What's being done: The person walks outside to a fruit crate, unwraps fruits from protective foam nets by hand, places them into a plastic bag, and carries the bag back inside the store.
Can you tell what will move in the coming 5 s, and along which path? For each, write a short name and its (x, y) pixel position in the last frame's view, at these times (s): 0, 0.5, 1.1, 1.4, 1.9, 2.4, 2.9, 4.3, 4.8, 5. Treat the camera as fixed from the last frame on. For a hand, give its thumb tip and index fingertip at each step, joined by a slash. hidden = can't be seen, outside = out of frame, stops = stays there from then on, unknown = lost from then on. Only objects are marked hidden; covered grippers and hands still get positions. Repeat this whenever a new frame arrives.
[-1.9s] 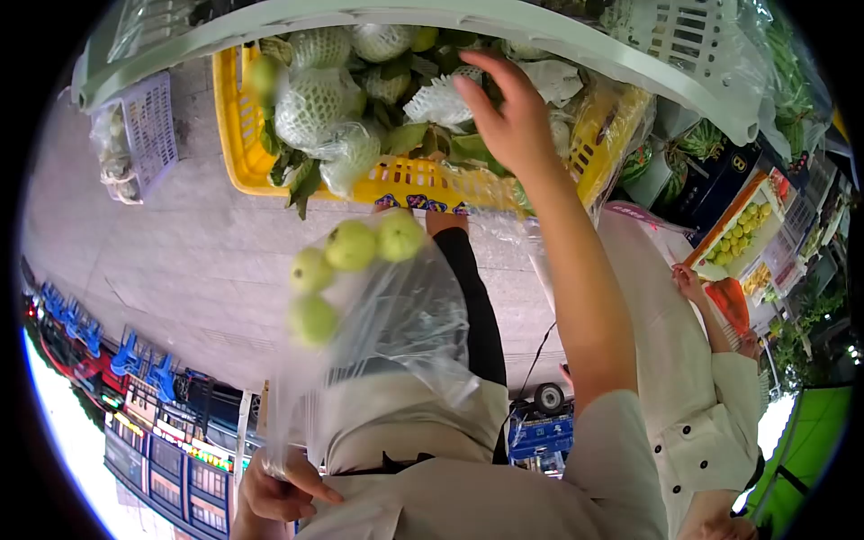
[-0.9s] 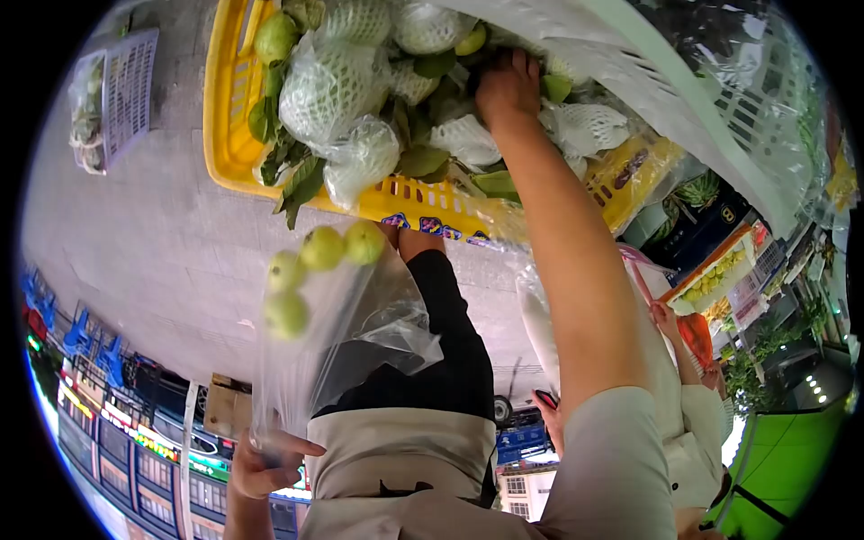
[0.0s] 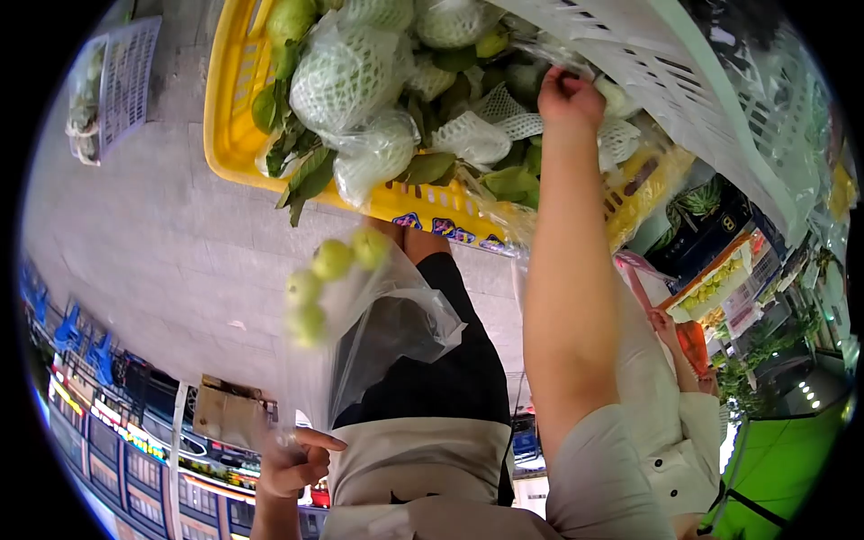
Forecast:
clear plastic bag of guavas: (351, 321) (382, 320) (408, 454) (415, 382) (414, 394) (383, 361) (393, 333) (388, 330) (387, 335) (394, 314)
green guava: hidden (533, 57) (508, 386) (470, 446) (451, 423) (443, 386) (462, 395) (584, 370) (413, 287) (412, 273)
white foam net with plastic wrap and leaves: hidden (520, 49) (462, 305) (411, 346) (409, 296) (411, 278) (430, 243) (253, 422) (221, 499) (262, 466)
left hand: (320, 469)/(334, 449) (343, 477)/(362, 459) outside/(415, 399) (517, 477)/(447, 355) (487, 479)/(464, 373) (467, 463)/(450, 358) (469, 460)/(448, 327) (253, 431)/(287, 382) (246, 476)/(290, 446) (248, 444)/(297, 426)
right hand: (583, 78)/(581, 68) (538, 44)/(545, 53) (545, 406)/(530, 327) (502, 467)/(520, 455) (532, 361)/(530, 321) (519, 384)/(539, 341) (531, 288)/(516, 252) (637, 355)/(557, 346) (342, 418)/(332, 373) (406, 521)/(382, 458)

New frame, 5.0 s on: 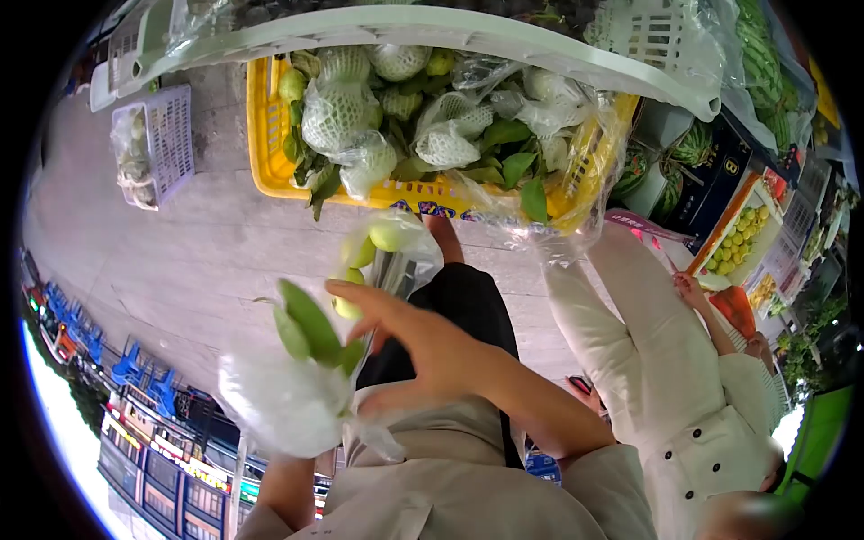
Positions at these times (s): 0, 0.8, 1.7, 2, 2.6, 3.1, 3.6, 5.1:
clear plastic bag of guavas: (382, 263) (370, 258) (353, 241) (348, 240) (337, 244) (353, 237) (341, 224) (339, 221)
white foam net with plastic wrap and leaves: (286, 396) (296, 175) (296, 175) (296, 175) (296, 175) hidden hidden hidden
green guava: hidden hidden hidden hidden hidden hidden (450, 193) (366, 267)
white foam net with plastic wrap: hidden hidden hidden hidden hidden hidden (450, 196) (417, 259)
left hand: (273, 360)/(311, 347) (331, 335)/(338, 348) (320, 313)/(331, 327) (324, 305)/(333, 325) (321, 311)/(314, 316) (335, 310)/(326, 314) (372, 285)/(379, 227) (313, 270)/(385, 223)
right hand: (354, 385)/(332, 308) (492, 91)/(494, 86) (512, 41)/(496, 29) (505, 19)/(487, 12) (503, 24)/(495, 22) (488, 54)/(502, 45) (501, 164)/(448, 154) (436, 259)/(430, 223)

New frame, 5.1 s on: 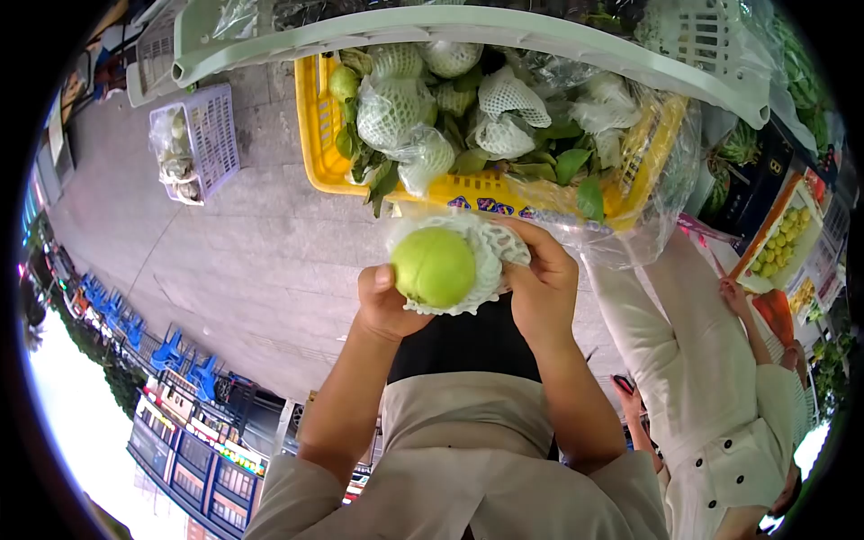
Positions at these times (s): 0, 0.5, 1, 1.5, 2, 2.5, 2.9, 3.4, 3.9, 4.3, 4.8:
clear plastic bag of guavas: (405, 220) (415, 226) (434, 245) (421, 279) (406, 312) (404, 301) (392, 276) (375, 250) (390, 231) (412, 230) (405, 231)
green guava: (432, 266) (464, 265) (531, 216) (413, 254) hidden hidden hidden hidden hidden hidden hidden
white foam net with plastic wrap: (483, 259) (471, 303) (429, 344) (379, 445) (367, 454) (379, 445) (322, 378) (314, 332) (277, 266) (354, 250) (547, 145)
crumpled clear plastic sheet: (551, 74) (551, 74) (551, 74) (551, 74) (551, 74) (558, 72) (567, 81) stops
left hand: (380, 269)/(450, 223) (431, 254)/(464, 236) (416, 296)/(423, 293) (346, 415)/(365, 405) (360, 447)/(366, 430) (378, 434)/(380, 420) (329, 380)/(347, 366) (309, 325)/(314, 306) (310, 282)/(314, 249) (325, 266)/(338, 270) (333, 260)/(372, 236)
right hand: (500, 259)/(496, 223) (478, 309)/(470, 224) (576, 190)/(495, 227) (399, 342)/(403, 303) (467, 333)/(471, 315) (559, 103)/(559, 94) (533, 36)/(546, 24) (566, 18)/(540, 12) (531, 71)/(538, 43) (516, 56)/(525, 28) (498, 39)/(511, 14)

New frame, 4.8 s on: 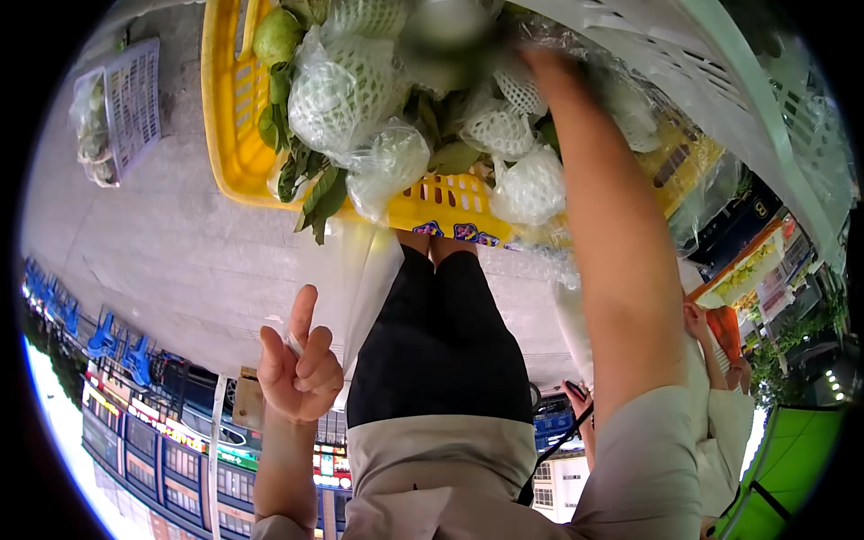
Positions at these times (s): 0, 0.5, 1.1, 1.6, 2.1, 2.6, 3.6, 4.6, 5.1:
clear plastic bag of guavas: (358, 277) (334, 277) (393, 319) (392, 286) (362, 277) (368, 273) (376, 262) (397, 275) (382, 334)
guava wrapped in foam net: hidden hidden (534, 229) (541, 119) stops
crumpled clear plastic sheet: (604, 89) (604, 89) (604, 89) (604, 89) (642, 93) (600, 102) (644, 145) stops
left hand: (259, 326)/(311, 285) (273, 349)/(321, 308) (371, 423)/(412, 353) (375, 388)/(411, 346) (348, 378)/(377, 334) (359, 370)/(385, 334) (367, 340)/(380, 335) (408, 378)/(406, 374) (371, 421)/(398, 349)
right hand: (512, 6)/outside (511, 64)/(536, 32) (551, 300)/(591, 180) (497, 63)/(508, 62) (617, 36)/(617, 45) (606, 174)/(617, 156) outside outside (492, 175)/(555, 82)

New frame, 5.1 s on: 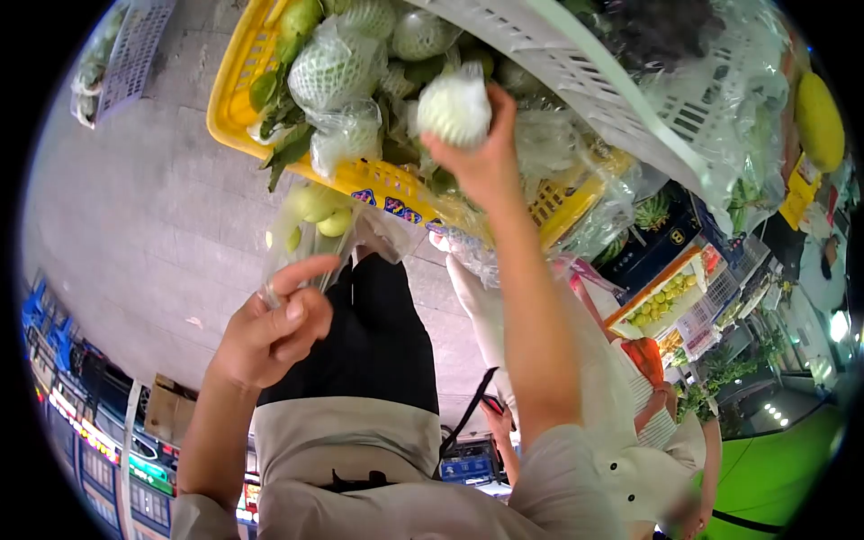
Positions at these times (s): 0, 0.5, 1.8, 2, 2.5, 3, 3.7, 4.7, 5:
clear plastic bag of guavas: (320, 232) (250, 214) (318, 209) (307, 206) (314, 193) (337, 204) (335, 250) (306, 303) (317, 274)
pale green guava: (454, 111) (352, 251) (343, 276) (305, 268) (338, 260) (466, 223) (381, 321) (330, 287) (344, 243)
white foam net with plastic wrap: (454, 108) (369, 240) (365, 266) (383, 256) (380, 297) (335, 287) (320, 434) (243, 477) (286, 447)
left hand: (294, 307)/(327, 263) (358, 311)/(346, 223) (324, 272)/(350, 249) (228, 234)/(326, 240) (271, 226)/(364, 234) (233, 224)/(349, 232) (279, 384)/(284, 391) (248, 449)/(273, 373) (258, 442)/(283, 388)
right hand: (425, 141)/(483, 87) (382, 304)/(393, 242) (415, 249)/(399, 232) (438, 221)/(423, 209) (370, 327)/(384, 216) (528, 203)/(442, 194) (405, 318)/(356, 293) (254, 461)/(271, 440) (378, 297)/(376, 282)

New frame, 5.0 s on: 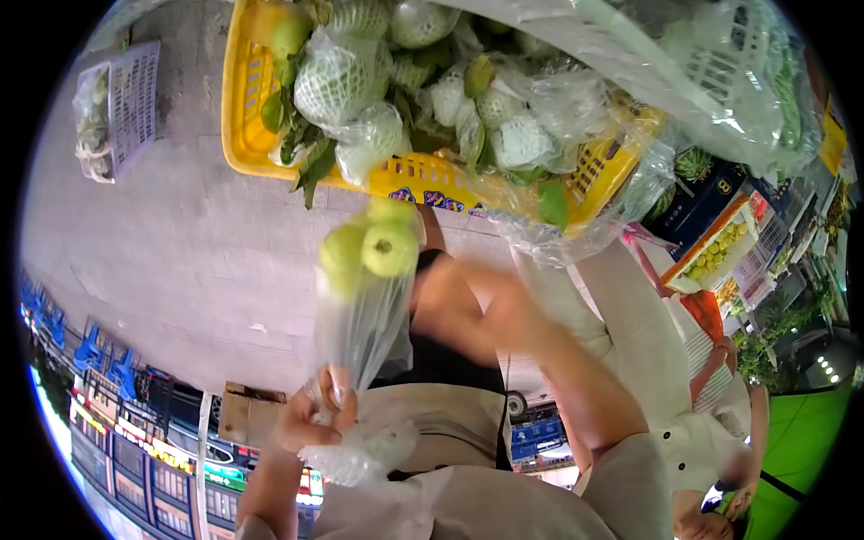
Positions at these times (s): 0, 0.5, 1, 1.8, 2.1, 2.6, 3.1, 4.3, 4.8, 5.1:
clear plastic bag of guavas: (367, 283) (278, 245) (278, 240) (338, 283) (366, 281) (386, 237) (484, 233) (387, 214) (405, 215) (363, 248)
white foam net with plastic wrap: (358, 452) (228, 188) hidden hidden hidden hidden hidden hidden hidden hidden
green guava: hidden hidden hidden (511, 106) (511, 214) (453, 275) (441, 271) (363, 269) (388, 289) (456, 263)
white foam net with plastic wrap: hidden hidden hidden (513, 103) (506, 218) (462, 273) (452, 273) (426, 248) (428, 310) (384, 342)
left hand: (332, 448)/(350, 397) (231, 317)/(234, 303) (243, 329)/(253, 320) (327, 355)/(301, 335) (379, 367)/(354, 337) (457, 354)/(401, 245) (485, 310)/(433, 231) (326, 272)/(392, 231) (340, 268)/(410, 242) (358, 354)/(375, 346)
right hand: (428, 307)/(424, 289) (461, 17)/outside (451, 13)/outside (486, 139)/(529, 82) (565, 225)/(508, 169) (462, 332)/(476, 232) (475, 295)/(470, 282) (462, 226)/(460, 209) (420, 338)/(408, 249) (494, 269)/(418, 251)

